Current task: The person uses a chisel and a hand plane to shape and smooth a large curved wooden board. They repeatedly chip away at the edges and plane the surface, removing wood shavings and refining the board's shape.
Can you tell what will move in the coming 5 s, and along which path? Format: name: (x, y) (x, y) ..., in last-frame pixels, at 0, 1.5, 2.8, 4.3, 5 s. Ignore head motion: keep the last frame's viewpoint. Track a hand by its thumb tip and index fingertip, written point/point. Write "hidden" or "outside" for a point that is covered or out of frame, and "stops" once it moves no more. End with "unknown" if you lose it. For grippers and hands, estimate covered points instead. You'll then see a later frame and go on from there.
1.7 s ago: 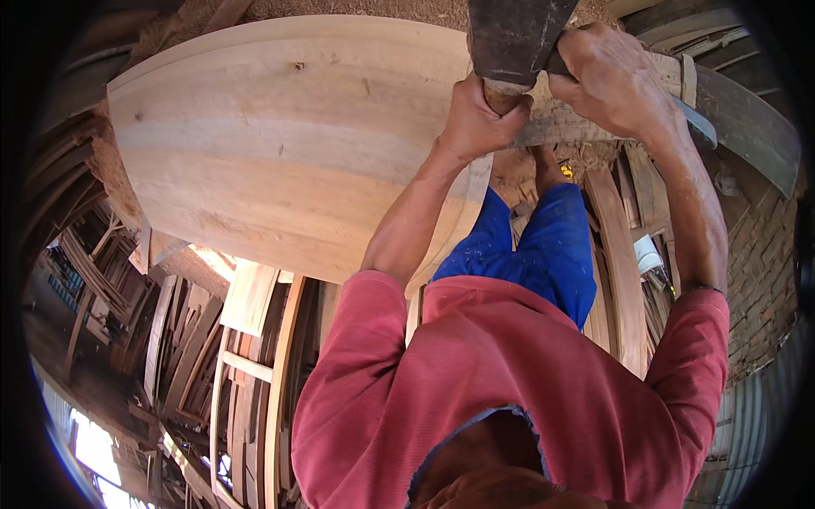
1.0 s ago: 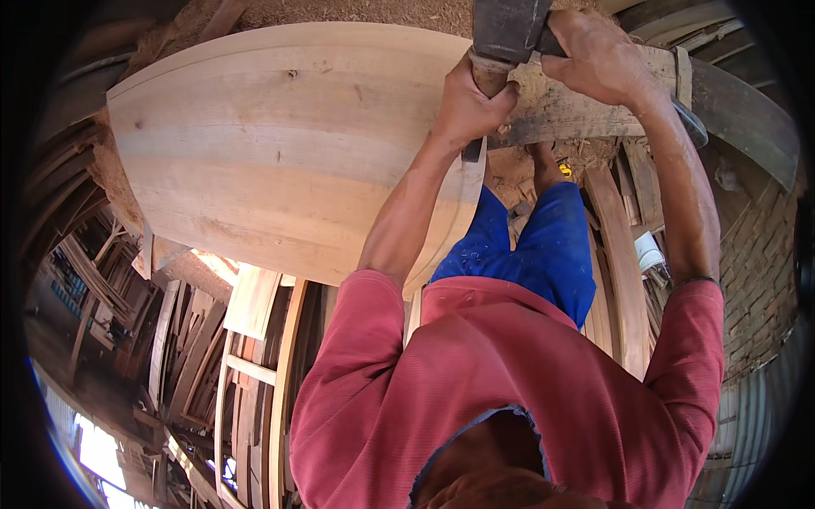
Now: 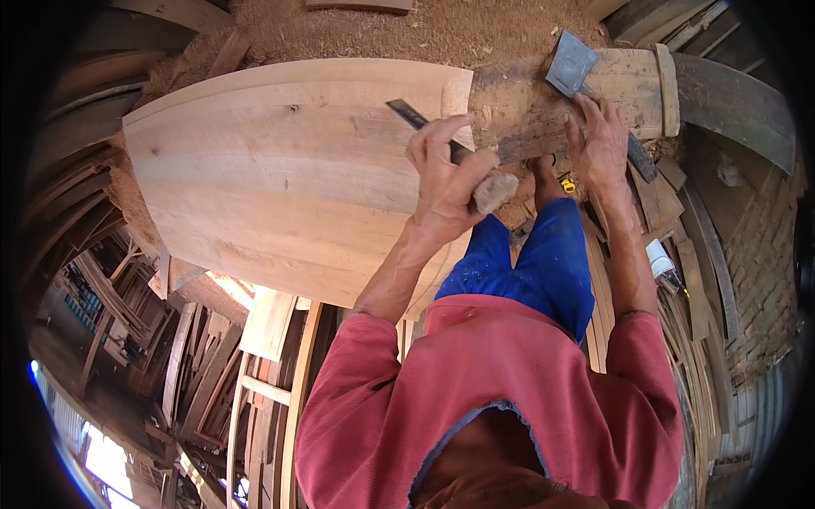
wooden-handled chisel: (452, 150) (489, 171) (573, 240) (558, 194) (409, 39)
dark-handled steel hatchet: (601, 108) (599, 108) (599, 108) (599, 108) (583, 123)
left hand: (496, 178)/(492, 161) (404, 92)/(378, 70) (418, 150)/(383, 126) (576, 227)/(588, 201) (416, 2)/(405, 2)
right hand: (568, 116)/(584, 88) (479, 173)/(477, 161) (573, 252)/(575, 234) (567, 173)/(546, 160) (579, 139)/(580, 114)

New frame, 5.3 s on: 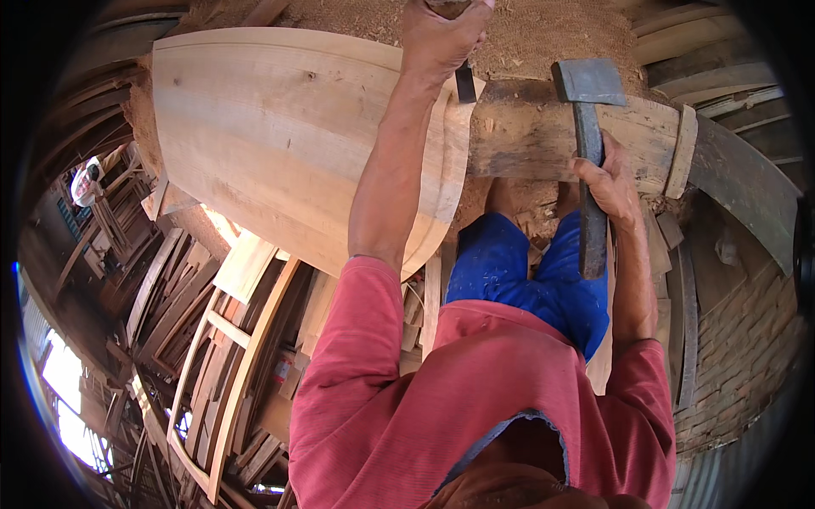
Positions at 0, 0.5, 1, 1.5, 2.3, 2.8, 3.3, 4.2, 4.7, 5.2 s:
wooden-handled chisel: (456, 45) (467, 52) (488, 48) (467, 66) (455, 54) (463, 55) (468, 62) (460, 60) (434, 95) (388, 121)
dark-handled steel hatchet: (590, 146) (665, 52) (629, 40) (542, 8) (640, 29) (599, 26) (592, 41) (551, 15) (600, 88) (648, 159)
left hand: (482, 5)/(475, 7) (492, 22)/(481, 19) (517, 28)/(516, 12) (491, 34)/(483, 16) (474, 20)/(464, 8) (486, 27)/(476, 9) (487, 28)/(478, 20) (489, 30)/(481, 12) (462, 59)/(450, 58) (420, 129)/(373, 76)
right hand: (576, 161)/(580, 144) (657, 15)/outside outside (545, 22)/outside outside outside outside (553, 13)/outside (583, 90)/(586, 62) (616, 161)/(623, 143)

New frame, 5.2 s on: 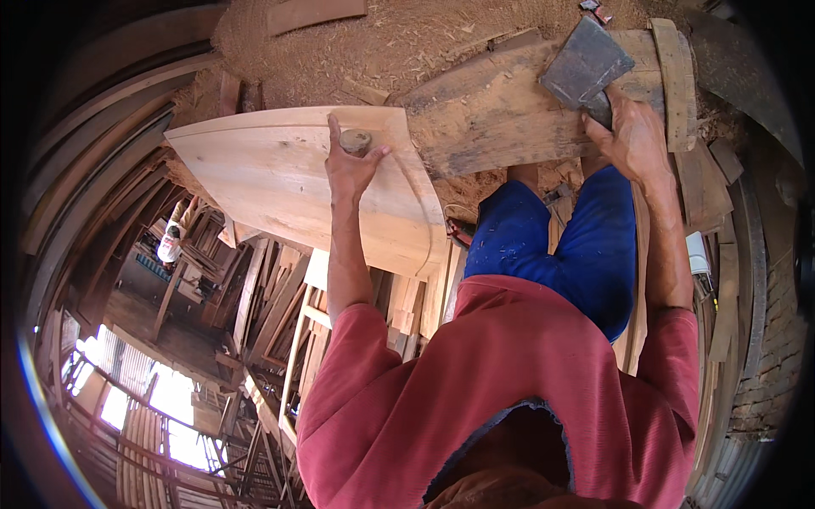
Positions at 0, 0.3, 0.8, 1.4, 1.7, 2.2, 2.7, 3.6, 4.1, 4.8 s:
wooden-handled chisel: (355, 153) (349, 155) (366, 138) (477, 230) (492, 242) (492, 235) (470, 242) (499, 239) (436, 190) (429, 196)
dark-handled steel hatchet: (609, 121) (608, 114) (616, 100) (631, 109) (628, 130) (640, 125) (634, 136) (594, 127) stops
left hand: (386, 148)/(327, 119) (381, 152)/(325, 124) (394, 138)/(337, 108) (497, 213)/(455, 187) (506, 246)/(498, 239) (505, 237)/(501, 228) (485, 250)/(470, 227) (523, 295)/(494, 296) (448, 237)/(421, 227) (439, 227)/(411, 229)
right hand: (591, 120)/(600, 90) (579, 110)/(601, 101) (588, 94)/(611, 79) (619, 147)/(646, 122) (613, 165)/(647, 141) (624, 153)/(654, 126) (614, 157)/(643, 135) (493, 191)/(476, 163) (428, 137)/(405, 122) (417, 144)/(404, 129)

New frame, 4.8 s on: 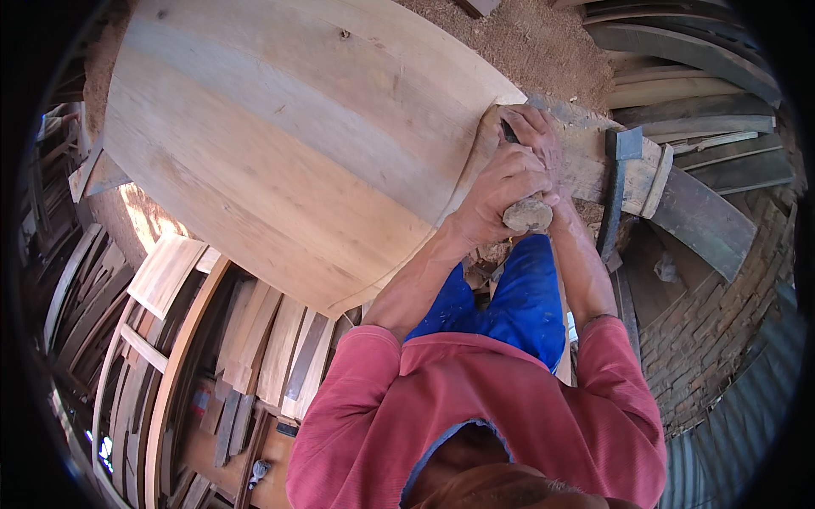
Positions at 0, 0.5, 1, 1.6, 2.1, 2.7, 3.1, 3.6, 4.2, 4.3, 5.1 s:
wooden-handled chisel: (520, 178) (516, 179) (499, 211) (502, 211) (506, 189) (562, 194) (599, 194) (613, 188) (527, 200) (533, 199) (577, 167)
large curved wooden board: (298, 130) (298, 130) (298, 130) (298, 130) (298, 130) (298, 130) (297, 119) (314, 117) (310, 111) stops
left hand: (548, 205)/(545, 191) (551, 201)/(545, 187) (534, 224)/(523, 219) (533, 225)/(526, 222) (534, 215)/(525, 206) (317, 248)/(286, 258) (286, 271)/(289, 272) (322, 260)/(290, 270) (444, 94)/(405, 59) (441, 96)/(402, 61) (437, 101)/(399, 66)
right hand: (500, 133)/(501, 113) (496, 127)/(495, 111) (480, 160)/(480, 146) (484, 168)/(482, 155) (482, 146)/(485, 134) (504, 222)/(508, 210) (528, 198)/(530, 188) (557, 150)/(559, 140) (512, 162)/(511, 135) (512, 172)/(510, 145) (538, 183)/(540, 185)

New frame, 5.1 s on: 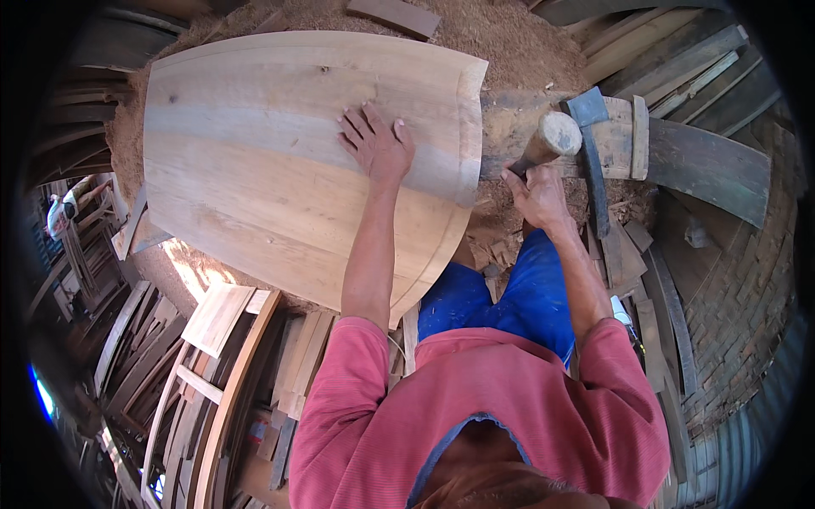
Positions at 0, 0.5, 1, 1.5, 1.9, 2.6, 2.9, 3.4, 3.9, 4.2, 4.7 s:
wooden-handled chisel: (540, 149) (483, 141) (458, 64) (456, 70) (463, 73) (475, 61) (470, 70) (467, 71) (469, 74) (471, 84) (472, 103)
dark-handled steel hatchet: (592, 150) (592, 150) (599, 160) (603, 5) (531, 6) (569, 13) (547, 13) (531, 6) (568, 20) (526, 32) (530, 38)
left hand: (405, 126)/(365, 105) (503, 117)/(486, 110) (473, 27)/(464, 28) (472, 31)/(455, 25) (488, 39)/(467, 34) (492, 37)/(471, 31) (492, 45)/(470, 40) (495, 46)/(471, 38) (491, 51)/(469, 47) (498, 58)/(474, 52) (495, 80)/(474, 70)
right hand: (504, 174)/(511, 176) (545, 176)/(551, 152) (586, 151)/(588, 137) outside (514, 8)/outside outside (517, 9)/outside (520, 7)/outside outside (524, 33)/(530, 20) (514, 38)/(515, 21)

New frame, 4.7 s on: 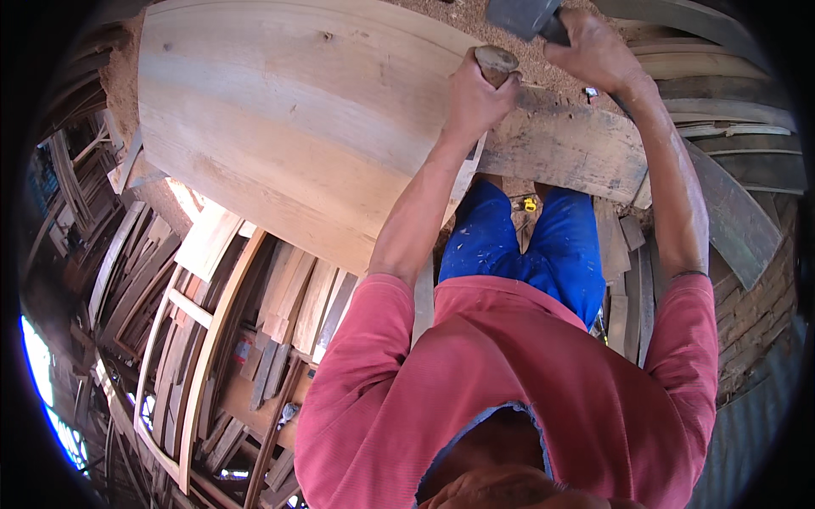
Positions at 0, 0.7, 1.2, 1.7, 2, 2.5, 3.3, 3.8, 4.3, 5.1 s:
wooden-handled chisel: (484, 97) (491, 88) (484, 113) (485, 110) (487, 112) (476, 134) (412, 144) (384, 137) (378, 150) (405, 148)
dark-handled steel hatchet: (570, 45) (607, 46) (571, 80) (576, 87) (591, 72) (573, 99) (625, 170) (617, 168) (615, 171) (631, 167)
left hand: (517, 77)/(496, 59) (520, 70)/(496, 53) (519, 89)/(498, 71) (520, 91)/(498, 71) (520, 101)/(502, 81) (513, 104)/(493, 85) (446, 151)/(401, 101) (416, 145)/(372, 93) (410, 148)/(368, 97) (449, 143)/(405, 86)
right hand: (552, 38)/(560, 16) (572, 39)/(586, 25) (552, 77)/(557, 55) (553, 79)/(573, 65) (555, 74)/(571, 55) (550, 93)/(560, 72) (608, 165)/(624, 148) (598, 159)/(614, 143) (597, 161)/(612, 144) (612, 161)/(628, 143)

